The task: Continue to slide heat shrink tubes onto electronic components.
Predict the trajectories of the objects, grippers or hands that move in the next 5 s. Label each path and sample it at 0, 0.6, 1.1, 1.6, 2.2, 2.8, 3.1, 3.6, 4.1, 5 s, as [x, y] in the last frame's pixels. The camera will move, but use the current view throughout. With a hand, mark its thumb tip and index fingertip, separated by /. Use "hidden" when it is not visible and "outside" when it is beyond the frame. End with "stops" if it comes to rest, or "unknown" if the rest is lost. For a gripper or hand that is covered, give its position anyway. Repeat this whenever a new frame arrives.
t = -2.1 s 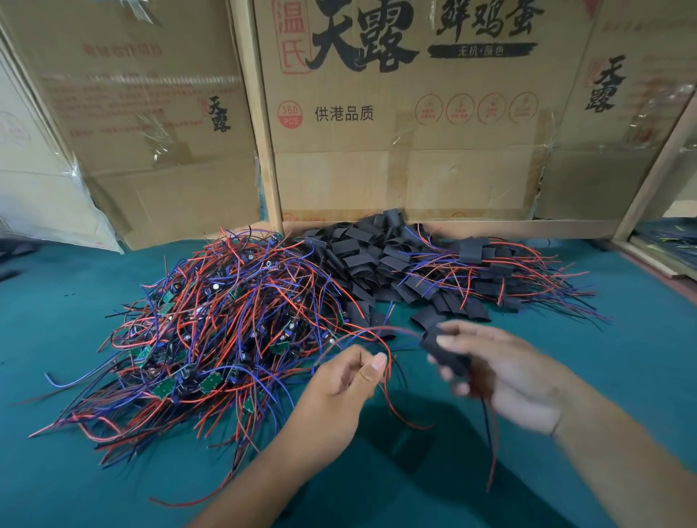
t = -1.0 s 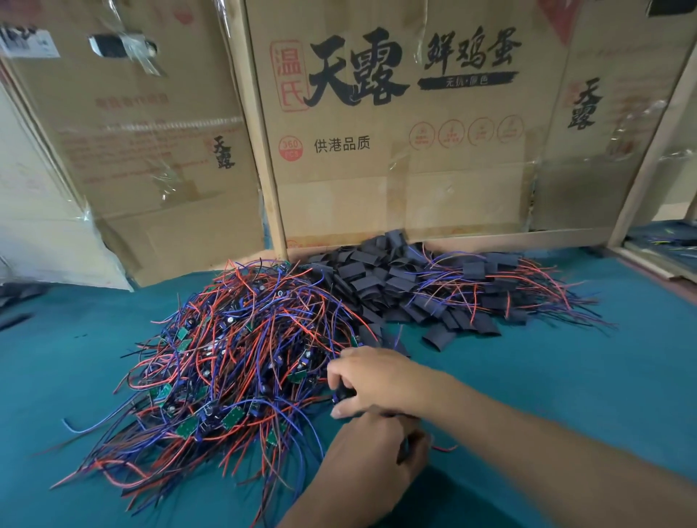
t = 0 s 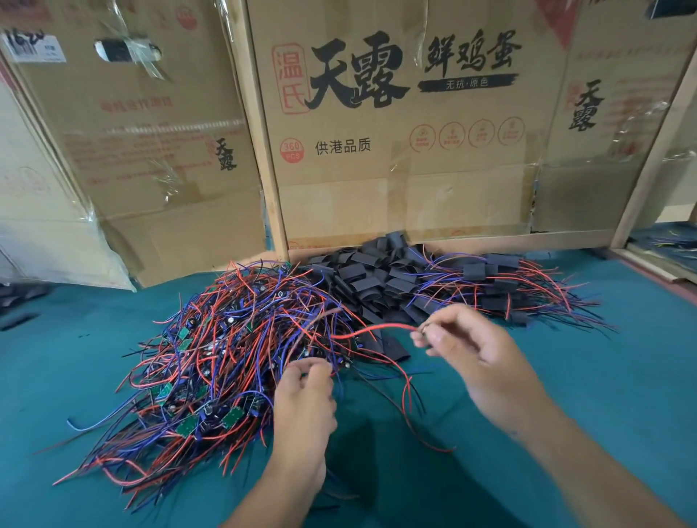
small green circuit board with wires: [423, 330] [368, 378] [342, 356] [341, 347] [340, 347] [339, 349] [340, 350] [365, 365] [349, 355] [323, 344]
black heat shrink tube: hidden hidden [439, 337] [442, 331] [466, 369] [469, 370] [449, 378] [413, 405] [422, 390] [478, 356]
left hand: [325, 370]/[330, 370] [393, 374]/[391, 373] [367, 355]/[353, 346] [356, 349]/[351, 347] [336, 342]/[348, 335] [336, 342]/[348, 339] [333, 341]/[352, 340] [368, 362]/[379, 354] [337, 349]/[358, 346] [314, 335]/[324, 345]
right hand: [429, 331]/[422, 335] [393, 389]/[391, 381] [418, 371]/[423, 378] [419, 335]/[450, 320] [481, 383]/[460, 372] [463, 370]/[464, 364] [450, 363]/[442, 363] [397, 414]/[370, 394] [409, 391]/[397, 392] [469, 373]/[448, 334]

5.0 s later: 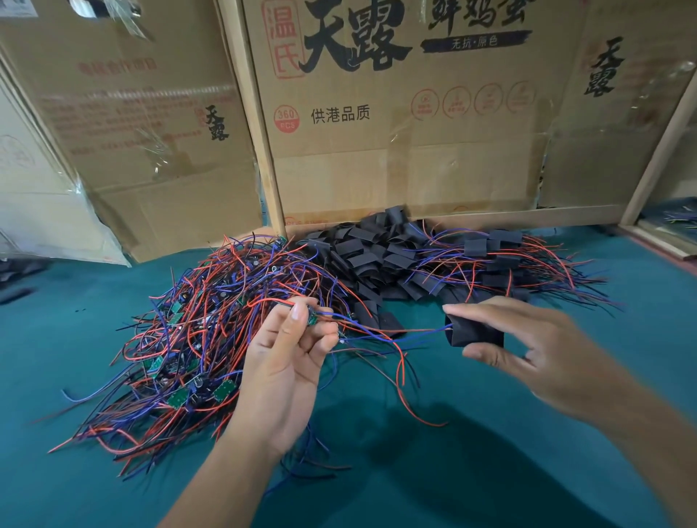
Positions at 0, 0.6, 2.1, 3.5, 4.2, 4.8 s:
small green circuit board with wires: [311, 317] [313, 317] [333, 323] [394, 369] [397, 368] [406, 387]
black heat shrink tube: [474, 331] [485, 324] [450, 339] [420, 370] [416, 373] [421, 396]
left hand: [303, 308]/[312, 318] [304, 307]/[314, 308] [327, 313]/[339, 311] [389, 365]/[391, 366] [393, 370]/[391, 373] [411, 394]/[390, 386]
right hand: [464, 348]/[444, 308] [477, 347]/[457, 303] [438, 355]/[431, 318] [398, 376]/[413, 344] [393, 379]/[401, 347] [410, 387]/[408, 397]

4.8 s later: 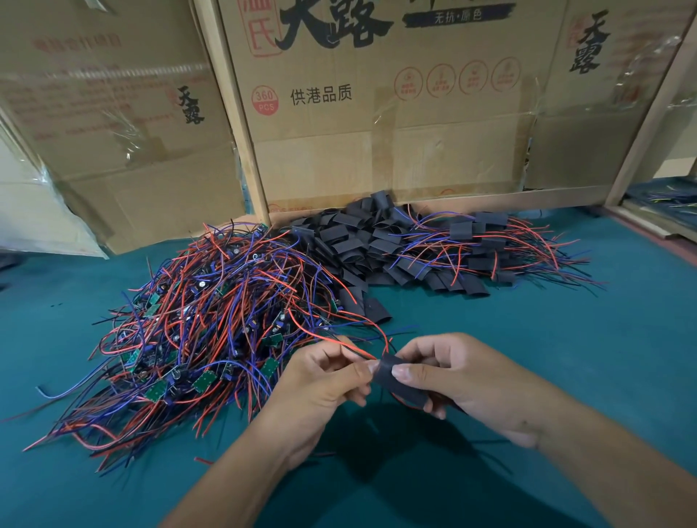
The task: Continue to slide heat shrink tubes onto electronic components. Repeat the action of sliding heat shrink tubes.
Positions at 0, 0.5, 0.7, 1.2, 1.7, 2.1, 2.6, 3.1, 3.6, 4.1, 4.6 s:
black heat shrink tube: [401, 380] [404, 380] [402, 383] [408, 381] [478, 197] [485, 222] stops
small green circuit board with wires: hidden hidden hidden hidden hidden hidden [279, 317] [337, 276] [434, 259] [420, 284] [356, 322]
left hand: [393, 379]/[372, 371] [384, 359]/[363, 364] [374, 358]/[366, 365] [375, 358]/[372, 361] [378, 353]/[376, 378] [395, 387]/[388, 385] [376, 394]/[364, 395] [391, 393]/[383, 389] [352, 354]/[328, 379] [326, 318]/[332, 328] [351, 317]/[357, 319]
right hand: [392, 372]/[390, 381] [394, 372]/[393, 384] [393, 376]/[392, 385] [395, 373]/[401, 391] [468, 199]/[471, 204] [368, 282]/[366, 277] [258, 320]/[296, 327] [319, 284]/[334, 294] [419, 263]/[414, 270] [401, 296]/[408, 299] [364, 355]/[368, 348]

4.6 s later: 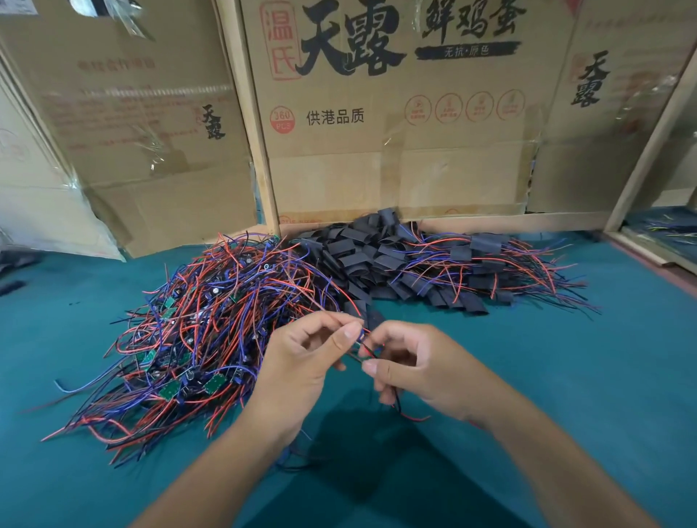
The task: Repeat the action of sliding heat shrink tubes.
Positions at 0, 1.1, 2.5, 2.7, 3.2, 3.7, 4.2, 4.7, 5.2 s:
small green circuit board with wires: [360, 334] [321, 322] [289, 306] [294, 311] [292, 309] [295, 309] [311, 248] [314, 292] [315, 340]
black heat shrink tube: hidden hidden [471, 302] [471, 302] [471, 300] [437, 334] [399, 375] [404, 386] [405, 390]
left hand: [356, 329]/[362, 331] [316, 313]/[322, 311] [276, 295]/[281, 296] [285, 298]/[291, 299] [281, 301]/[293, 305] [289, 293]/[310, 303] [302, 223]/[321, 255] [306, 269]/[325, 292] [309, 321]/[327, 339]
right hand: [366, 365]/[370, 359] [380, 366]/[384, 377] [398, 339]/[397, 355] [393, 338]/[399, 360] [465, 301]/[492, 312] [436, 338]/[438, 341] [403, 391]/[394, 369] [409, 379]/[399, 353] [386, 379]/[379, 393]

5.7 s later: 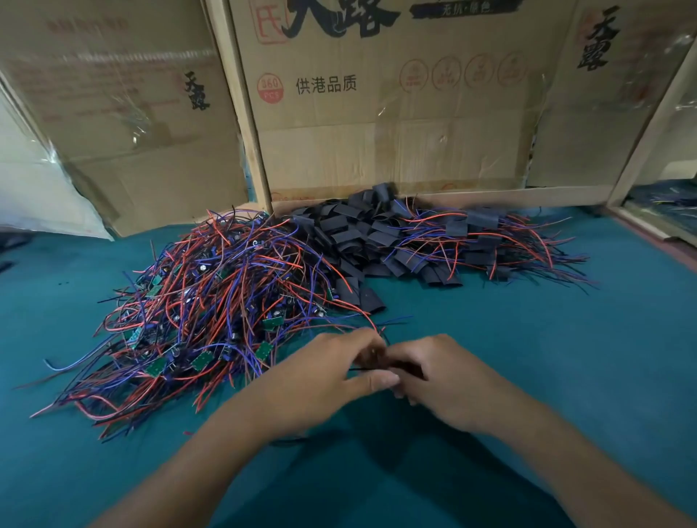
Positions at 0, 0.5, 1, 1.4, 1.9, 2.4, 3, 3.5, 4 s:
small green circuit board with wires: hidden hidden hidden hidden hidden hidden [288, 405] [311, 395] [350, 367]
black heat shrink tube: [395, 368] [396, 371] [398, 368] [400, 367] [402, 365] [398, 348] [387, 376] [394, 374] [388, 372]
left hand: [399, 378]/[390, 364] [371, 359]/[359, 381] [382, 362]/[376, 375] [386, 357]/[381, 378] [358, 330]/[356, 357] [366, 340]/[362, 366] [273, 402]/[286, 366] [320, 400]/[315, 387] [357, 379]/[350, 360]
right hand: [382, 372]/[391, 388] [397, 355]/[405, 366] [391, 353]/[402, 370] [386, 352]/[398, 367] [386, 382]/[382, 352] [387, 370]/[386, 335] [370, 400]/[369, 366] [377, 395]/[374, 360] [368, 391]/[372, 355]

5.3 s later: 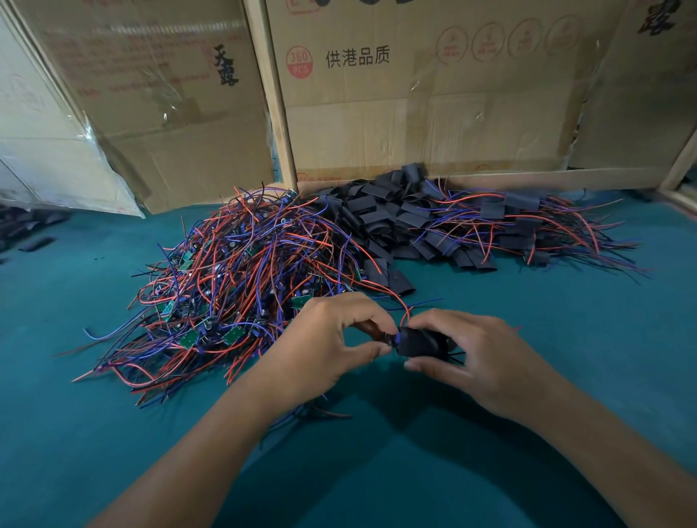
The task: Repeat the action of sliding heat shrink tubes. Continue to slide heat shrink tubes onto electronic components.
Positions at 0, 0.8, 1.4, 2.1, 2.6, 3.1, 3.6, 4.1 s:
black heat shrink tube: [423, 343] [427, 339] [419, 343] [443, 313] [477, 247] [504, 196] stops
left hand: [389, 346]/[394, 336] [387, 336]/[385, 336] [394, 341]/[389, 343] [377, 307]/[377, 303] [405, 346]/[383, 355] [402, 364]/[385, 362] [399, 372]/[387, 375] [416, 381]/[394, 378]
right hand: [405, 361]/[406, 337] [407, 360]/[407, 323] [400, 367]/[401, 327] [430, 327]/[428, 314] [499, 175]/[516, 163] [310, 267]/[322, 273] [293, 298]/[307, 291] [316, 299]/[335, 290]

